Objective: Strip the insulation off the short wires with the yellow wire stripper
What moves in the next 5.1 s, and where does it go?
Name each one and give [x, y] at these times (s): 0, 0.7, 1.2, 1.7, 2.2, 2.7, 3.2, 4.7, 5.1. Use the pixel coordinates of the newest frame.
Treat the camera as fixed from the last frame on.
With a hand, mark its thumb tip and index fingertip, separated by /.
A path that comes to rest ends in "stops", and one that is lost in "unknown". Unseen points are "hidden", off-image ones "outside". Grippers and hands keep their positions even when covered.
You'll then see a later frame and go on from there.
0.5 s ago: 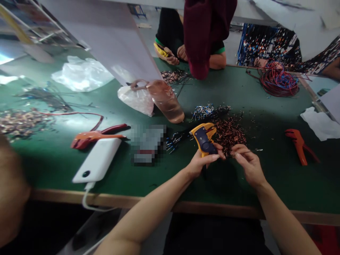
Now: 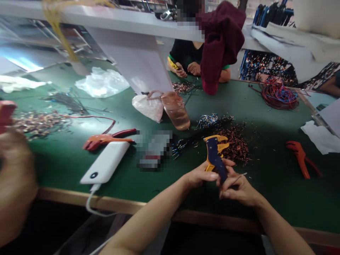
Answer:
yellow and navy wire stripper: [215, 154] [214, 145] [228, 157] [230, 160] [230, 161] [219, 149] [221, 150] [223, 154] [230, 161]
short black wire: [234, 182] [246, 167] [263, 158] [260, 157] [262, 157] [263, 161] [252, 164] [264, 161] [262, 159]
left hand: [217, 178]/[232, 164] [218, 166]/[228, 156] [227, 181]/[235, 170] [230, 185]/[237, 175] [234, 182]/[230, 178] [226, 172]/[231, 163] [226, 174]/[232, 162] [229, 177]/[231, 169] [229, 186]/[236, 175]
right hand: [222, 195]/[220, 199] [234, 170]/[232, 174] [252, 155]/[251, 162] [250, 155]/[247, 160] [252, 155]/[248, 158] [248, 156]/[245, 159] [240, 160]/[238, 162] [253, 158]/[249, 163] [253, 156]/[249, 161]

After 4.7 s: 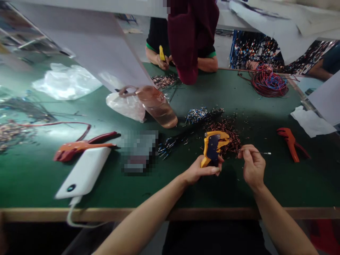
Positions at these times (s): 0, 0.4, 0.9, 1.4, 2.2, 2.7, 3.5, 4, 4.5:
yellow and navy wire stripper: [213, 149] [221, 156] [221, 157] [219, 155] [208, 143] [219, 152] [216, 152] [212, 148] [220, 155]
short black wire: [254, 152] [253, 149] [251, 149] [251, 149] [240, 158] [238, 163] [238, 165] [250, 155] [250, 150]
left hand: [219, 172]/[222, 162] [220, 181]/[228, 169] [222, 182]/[227, 173] [225, 176]/[220, 174] [216, 167]/[222, 152] [223, 177]/[227, 164] [225, 171]/[219, 168] [219, 172]/[223, 163] [219, 182]/[228, 169]
right hand: [244, 150]/[240, 155] [244, 147]/[240, 153] [241, 147]/[237, 154] [242, 147]/[239, 153] [231, 153]/[229, 154] [231, 156]/[228, 158] [228, 158]/[225, 161] [240, 153]/[237, 156] [244, 147]/[240, 154]

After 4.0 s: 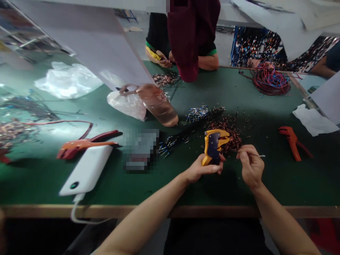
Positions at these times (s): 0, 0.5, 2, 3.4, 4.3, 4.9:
yellow and navy wire stripper: [214, 147] [222, 154] [215, 149] [220, 155] [212, 145] [219, 149]
short black wire: [251, 154] [252, 149] [249, 148] [250, 149] [242, 155] [237, 162]
left hand: [220, 170]/[224, 162] [220, 180]/[229, 167] [219, 175]/[227, 161] [225, 176]/[223, 173] [218, 169]/[224, 154] [224, 172]/[226, 164]
right hand: [241, 151]/[238, 155] [246, 146]/[242, 153] [241, 146]/[240, 154] [243, 145]/[241, 150] [235, 152]/[233, 154] [230, 156]/[229, 158]

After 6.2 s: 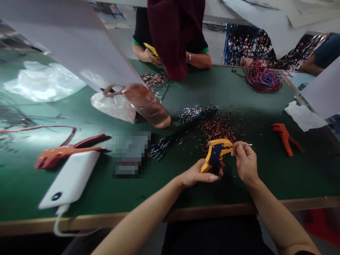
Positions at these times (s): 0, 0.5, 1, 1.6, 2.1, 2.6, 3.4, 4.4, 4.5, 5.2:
yellow and navy wire stripper: [216, 154] [216, 156] [215, 160] [203, 145] [207, 143] [207, 146] [208, 143] [202, 142] stops
short black wire: [242, 145] [239, 145] [242, 147] [237, 150] [229, 150] stops
left hand: [216, 180]/[223, 167] [218, 180]/[222, 170] [223, 178]/[216, 179] [211, 170]/[218, 155] [212, 170]/[219, 153] [214, 171]/[218, 155] [213, 167]/[218, 149] [209, 165]/[215, 149] stops
right hand: [237, 145]/[233, 150] [234, 145]/[230, 149] [234, 147]/[232, 155] [229, 149]/[228, 153] [226, 152]/[228, 151] [223, 154]/[228, 149] [223, 154]/[227, 148] [223, 151]/[223, 150] stops

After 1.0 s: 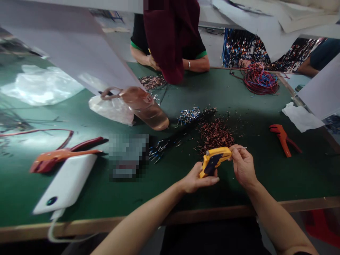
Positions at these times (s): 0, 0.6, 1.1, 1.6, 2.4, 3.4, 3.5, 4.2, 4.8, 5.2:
yellow and navy wire stripper: [213, 161] [200, 147] [204, 145] [204, 148] [205, 144] [199, 144] [199, 143] [200, 143] [197, 138] [201, 142]
short black wire: [239, 149] [234, 151] [227, 152] [225, 153] [225, 151] [224, 150] [224, 151] [225, 151] [222, 148] [222, 152]
left hand: [221, 180]/[214, 181] [208, 172]/[216, 156] [209, 172]/[217, 155] [211, 173]/[216, 156] [211, 168]/[216, 151] [206, 167]/[212, 151] [206, 167]/[212, 150] [206, 167]/[212, 151] [201, 163]/[211, 148] [206, 165]/[213, 151]
right hand: [232, 149]/[230, 157] [227, 151]/[225, 155] [224, 153]/[226, 152] [220, 156]/[226, 150] [220, 156]/[225, 150] [220, 153]/[221, 151] [220, 152]/[220, 152] [222, 154]/[222, 152] [216, 153]/[220, 148] [218, 157]/[219, 153]

